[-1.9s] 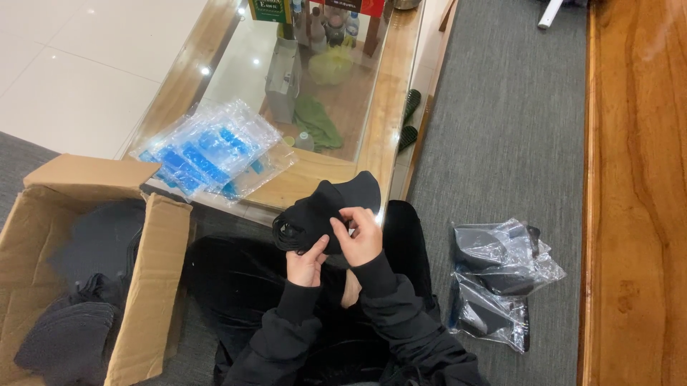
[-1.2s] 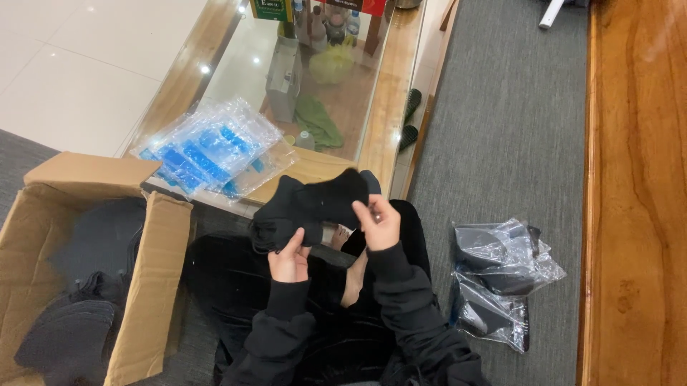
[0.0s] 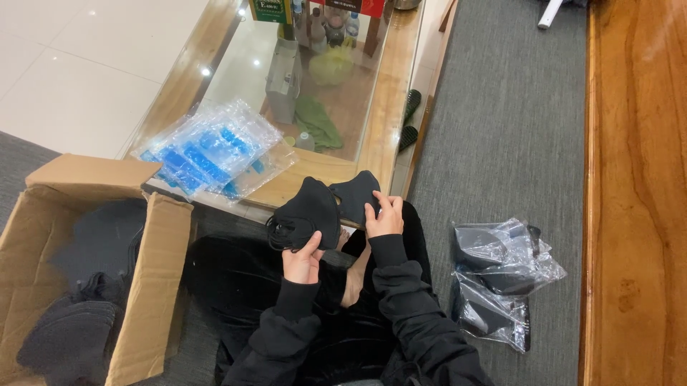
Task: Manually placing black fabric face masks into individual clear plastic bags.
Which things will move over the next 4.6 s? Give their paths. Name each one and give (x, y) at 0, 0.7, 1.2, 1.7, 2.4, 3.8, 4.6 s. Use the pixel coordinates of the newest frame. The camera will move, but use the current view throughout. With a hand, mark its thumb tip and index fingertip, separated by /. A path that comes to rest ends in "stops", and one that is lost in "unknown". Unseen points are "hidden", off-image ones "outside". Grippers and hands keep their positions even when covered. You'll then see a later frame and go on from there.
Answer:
stack of black face masks: (306, 219) (313, 224) (296, 226) (284, 221) (294, 220) (302, 218) (287, 221)
black fabric face mask: (309, 216) (317, 220) (303, 219) (339, 193) (355, 193) stops
left hand: (320, 233)/(305, 222) (330, 239)/(315, 225) (320, 233)/(305, 222) (300, 230)/(286, 222) (309, 230)/(297, 222) (322, 229)/(304, 217) (310, 229)/(295, 220)
right hand: (367, 204)/(374, 194) (339, 203)/(341, 187) (327, 229)/(327, 221) (361, 205)/(362, 202) (365, 207)/(374, 194) (332, 220)/(333, 199) (340, 214)/(341, 210)

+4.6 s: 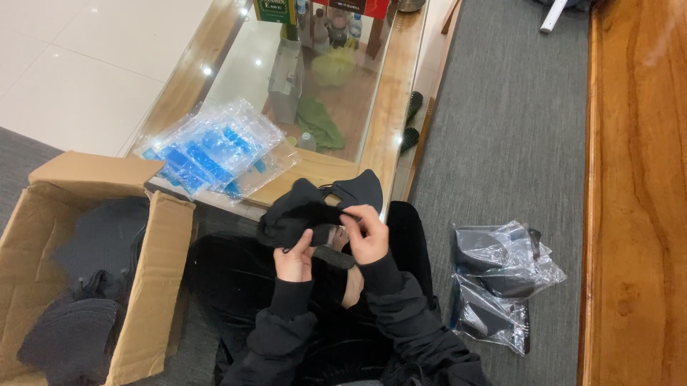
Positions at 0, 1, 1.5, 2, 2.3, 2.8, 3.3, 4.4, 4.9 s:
stack of black face masks: (290, 222) (302, 221) (307, 219) (309, 220) (309, 221) (301, 221) (295, 222) (293, 219) (302, 218)
black fabric face mask: (308, 218) (359, 196) (358, 194) (360, 190) (360, 190) (360, 190) (360, 190) hidden hidden
black fabric face mask: hidden (305, 218) (310, 216) (314, 217) (314, 218) (306, 217) (305, 226) (353, 193) (355, 192)
right hand: (343, 215)/(344, 211) (360, 213)/(368, 202) (361, 211)/(366, 201) (347, 207)/(342, 199) (338, 213)/(340, 199) (324, 226)/(326, 221) (336, 219)/(333, 216) (355, 207)/(366, 184) (355, 210)/(360, 192)

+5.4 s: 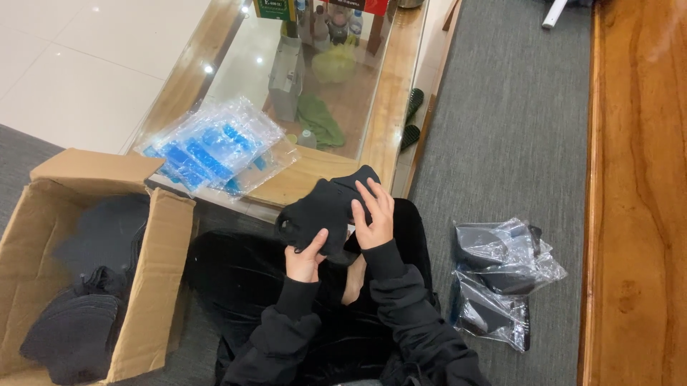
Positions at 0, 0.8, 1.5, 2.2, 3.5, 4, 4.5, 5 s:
stack of black face masks: (315, 219) (303, 225) (287, 220) (300, 221) (318, 230) (300, 228) (302, 226) (290, 221)
black fabric face mask: (320, 216) (308, 219) (351, 184) (358, 192) (359, 189) (359, 189) (359, 189) hidden
black fabric face mask: hidden hidden (290, 217) (304, 218) (323, 226) (307, 219) (318, 210) (356, 192)
left hand: (329, 230)/(314, 223) (326, 229)/(309, 223) (308, 226)/(292, 221) (317, 228)/(302, 221) (337, 240)/(321, 229) (321, 231)/(306, 223) (324, 233)/(307, 221) (309, 229)/(291, 221)
right hand: (355, 201)/(357, 182) (327, 222)/(332, 215) (369, 203)/(369, 201) (364, 212)/(369, 200) (336, 211)/(341, 197) (330, 227)/(334, 218) (348, 220)/(349, 216) (375, 204)/(377, 204)

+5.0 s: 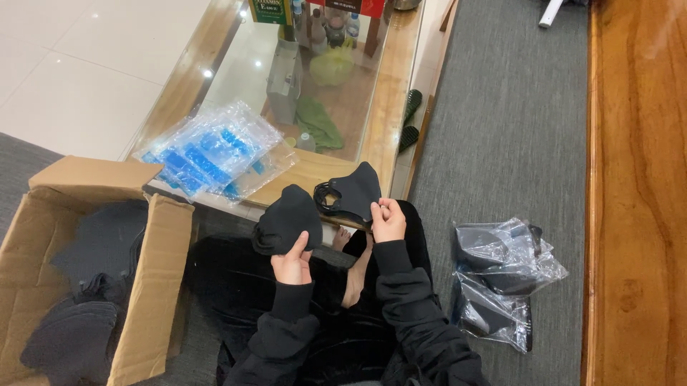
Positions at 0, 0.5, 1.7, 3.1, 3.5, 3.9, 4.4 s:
stack of black face masks: (288, 223) (297, 223) (318, 227) (278, 223) (287, 222) (295, 225) (299, 225)
black fabric face mask: (291, 220) (300, 220) (320, 224) (345, 191) (351, 194) stops
black fabric face mask: hidden hidden hidden (281, 220) (291, 219) (298, 222) (302, 222)
left hand: (307, 230)/(289, 223) (314, 231)/(296, 223) (336, 238)/(318, 227) (294, 226)/(280, 229) (305, 230)/(291, 226) (309, 232)/(298, 229) (312, 232)/(301, 229)
right hand: (373, 205)/(375, 205) (351, 212)/(355, 192) (344, 206)/(343, 186) (362, 204)/(363, 202) (368, 208)/(378, 200) (364, 211)/(372, 198) (367, 208)/(374, 196)

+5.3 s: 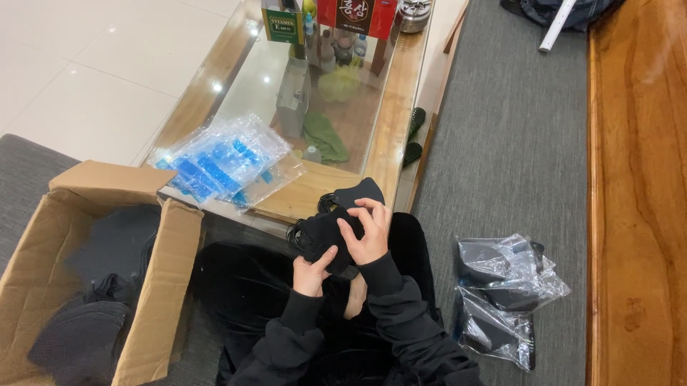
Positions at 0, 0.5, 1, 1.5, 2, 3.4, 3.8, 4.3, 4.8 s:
stack of black face masks: (322, 238) (300, 236) (290, 232) (290, 230) (298, 231) (323, 237) (320, 241) (304, 233) (281, 231)
black fabric face mask: (326, 235) (308, 231) (331, 213) (356, 203) (359, 202) (359, 199) (359, 199) (359, 199) hidden
black fabric face mask: hidden hidden (291, 229) (293, 227) (301, 228) (327, 233) (324, 236) (309, 227) (352, 198)
left hand: (339, 249)/(326, 240) (319, 241)/(309, 235) (306, 237)/(295, 233) (307, 235)/(294, 234) (312, 238)/(299, 235) (333, 246)/(323, 239) (332, 246)/(323, 240) (323, 240)/(314, 234) (296, 233)/(284, 232)
right hand: (338, 218)/(347, 214) (324, 240)/(329, 235) (354, 220)/(353, 218) (375, 214)/(381, 211) (364, 219)/(369, 206) (346, 217)/(350, 205) (336, 226)/(341, 220) (330, 237)/(332, 233) (370, 214)/(370, 213)

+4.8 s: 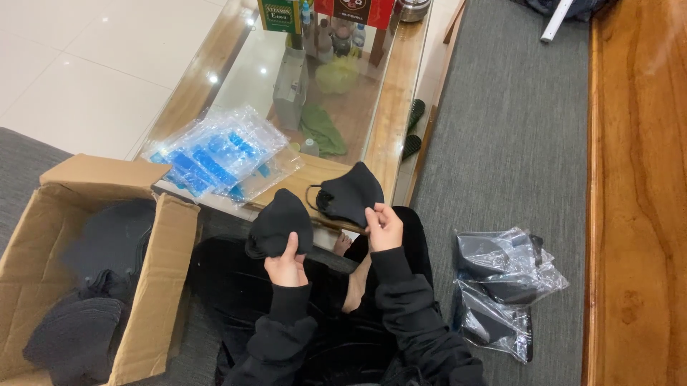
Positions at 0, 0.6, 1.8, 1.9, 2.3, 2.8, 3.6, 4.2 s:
stack of black face masks: (280, 227) (292, 226) (310, 225) (317, 226) (324, 237) (301, 231) (290, 225) (298, 225)
black fabric face mask: (283, 224) (295, 223) (314, 222) (321, 223) (329, 232) (306, 224) (354, 198) (357, 197)
left hand: (295, 229)/(283, 228) (307, 233)/(296, 230) (317, 235)/(311, 231) (325, 235)/(316, 229) (334, 245)/(326, 238) (316, 236)/(309, 230) (301, 233)/(289, 226) (307, 236)/(296, 228)
right hand: (369, 210)/(370, 209) (369, 211)/(378, 194) (361, 210)/(362, 196) (354, 208)/(355, 193) (339, 218)/(346, 214) (324, 235)/(327, 231) (374, 211)/(380, 203) (362, 216)/(368, 203)

